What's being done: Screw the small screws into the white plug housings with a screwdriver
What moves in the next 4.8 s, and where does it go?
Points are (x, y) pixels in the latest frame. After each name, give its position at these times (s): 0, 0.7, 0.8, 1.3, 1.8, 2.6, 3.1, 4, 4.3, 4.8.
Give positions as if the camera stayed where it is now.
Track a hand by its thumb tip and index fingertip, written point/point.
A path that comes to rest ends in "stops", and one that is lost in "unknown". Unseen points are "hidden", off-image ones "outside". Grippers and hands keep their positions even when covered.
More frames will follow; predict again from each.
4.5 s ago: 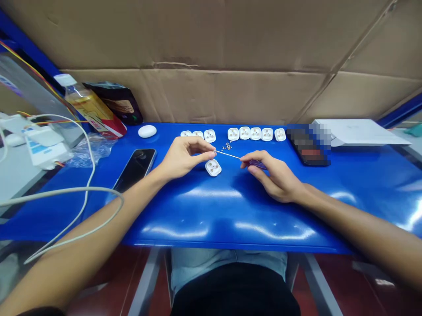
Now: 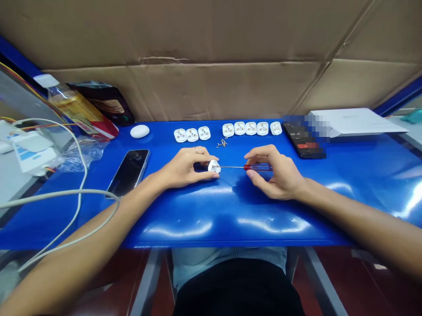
right hand: (247, 174)/(244, 161) (248, 166)/(246, 158) (247, 167)/(245, 157) (248, 164)/(244, 159) (246, 167)/(244, 161) (244, 173)/(247, 167) (246, 169)/(249, 164) (245, 170)/(245, 161) (245, 171)/(244, 164) (241, 162)/(251, 167)

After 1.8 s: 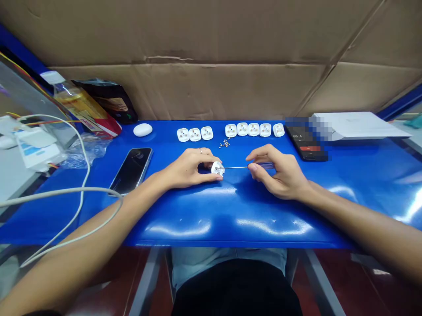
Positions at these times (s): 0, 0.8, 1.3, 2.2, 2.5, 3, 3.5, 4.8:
red-handled screwdriver: (249, 167) (248, 168) (248, 165) (248, 165) (248, 166) (248, 165) (248, 164) (245, 151)
left hand: (223, 179)/(225, 166) (222, 179)/(225, 167) (222, 181)/(226, 167) (223, 181)/(225, 167) (222, 181)/(225, 168) (226, 178)/(224, 171) (225, 178)/(223, 170) (212, 150)/(210, 139)
right hand: (250, 167)/(248, 161) (248, 173)/(250, 167) (250, 169)/(253, 164) (249, 170)/(249, 162) (248, 171)/(247, 164) (245, 162)/(255, 167) (245, 165)/(252, 166) (245, 154)/(240, 148)

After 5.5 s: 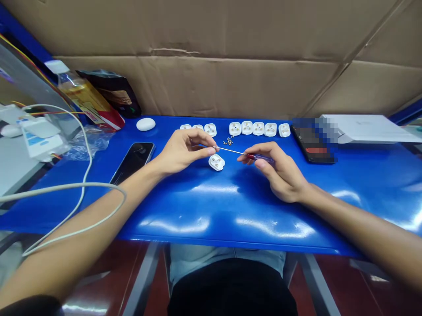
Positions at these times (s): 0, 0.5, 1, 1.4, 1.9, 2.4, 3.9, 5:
red-handled screwdriver: (248, 155) (248, 155) (250, 154) (250, 157) (250, 163) (247, 168) stops
left hand: (221, 153)/(216, 148) (219, 151)/(215, 147) (221, 152)/(215, 148) (224, 156)/(219, 152) (221, 177)/(223, 154) (221, 173)/(226, 157) stops
right hand: (255, 163)/(246, 154) (256, 162)/(247, 154) (260, 157)/(250, 152) (253, 166)/(250, 156) (252, 169)/(250, 164) (249, 175)/(245, 171) stops

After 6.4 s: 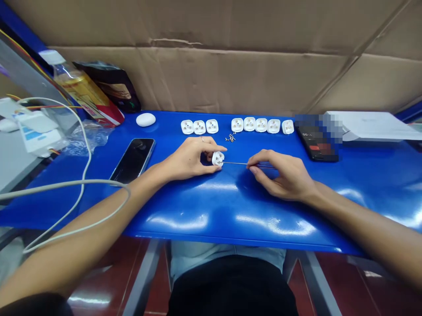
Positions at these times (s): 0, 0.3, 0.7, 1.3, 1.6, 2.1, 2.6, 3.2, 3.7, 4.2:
red-handled screwdriver: (249, 164) (251, 164) (253, 163) (255, 165) (256, 163) (256, 163) (256, 160) (246, 150) (247, 156) (249, 157)
left hand: (222, 167)/(229, 152) (223, 168)/(229, 152) (224, 168)/(230, 152) (227, 170)/(232, 155) (227, 173)/(232, 155) (229, 173)/(233, 156) (230, 173)/(234, 156) (227, 171)/(232, 155) stops
right hand: (253, 170)/(249, 168) (254, 170)/(249, 167) (257, 168)/(255, 161) (257, 166)/(261, 157) (256, 164)/(261, 156) (256, 160)/(261, 153) (258, 160)/(258, 152) (245, 151)/(241, 146) (245, 157)/(248, 149) (247, 157)/(245, 147)

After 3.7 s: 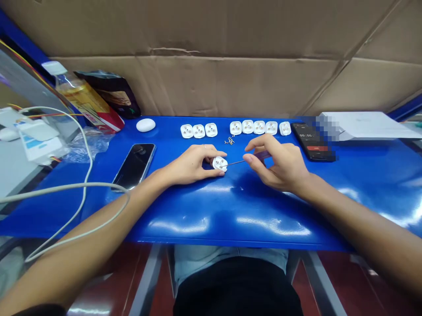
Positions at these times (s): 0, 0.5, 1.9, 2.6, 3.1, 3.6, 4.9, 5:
red-handled screwdriver: (247, 159) (248, 160) (247, 159) (245, 161) (254, 140) (252, 142) (249, 149) (250, 149)
left hand: (227, 174)/(231, 158) (227, 174)/(231, 158) (227, 174)/(229, 160) (226, 175)/(228, 160) (222, 174)/(228, 154) (224, 166)/(226, 148) (226, 151)/(221, 147) (225, 150)/(222, 146)
right hand: (245, 160)/(247, 152) (246, 160)/(244, 150) (244, 157)/(248, 155) (245, 165)/(246, 165) (252, 141)/(248, 140) (251, 143)/(248, 142) (251, 154)/(246, 149) (251, 154)/(246, 149)

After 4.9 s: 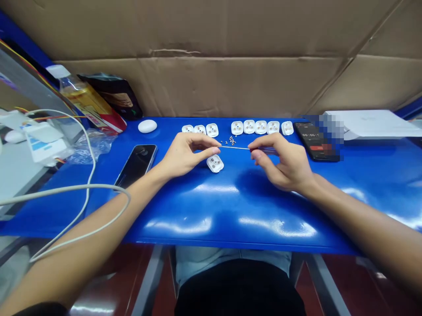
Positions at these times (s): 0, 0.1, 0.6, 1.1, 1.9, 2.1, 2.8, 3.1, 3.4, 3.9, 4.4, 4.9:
red-handled screwdriver: (251, 149) (251, 149) (250, 152) (252, 151) (252, 151) (252, 151) (252, 152) (252, 155) (251, 158) (249, 160) (249, 163) (248, 164)
left hand: (226, 152)/(222, 147) (226, 151)/(222, 146) (225, 149)/(221, 147) (227, 159)/(226, 147) (224, 154)/(223, 150) (225, 156)/(224, 150) (226, 155)/(223, 149) (224, 157)/(225, 154) (221, 160)/(226, 155) (222, 170)/(227, 149) (220, 175)/(225, 156) (220, 175)/(225, 156)
right hand: (253, 155)/(247, 150) (253, 155)/(247, 150) (252, 159)/(245, 157) (253, 157)/(249, 154) (255, 157)/(251, 154) (254, 157)/(250, 154) (254, 157)/(249, 155) (253, 161)/(248, 158) (255, 165)/(247, 164) (255, 166)/(247, 166) (252, 167)/(245, 167) (251, 168)/(243, 168)

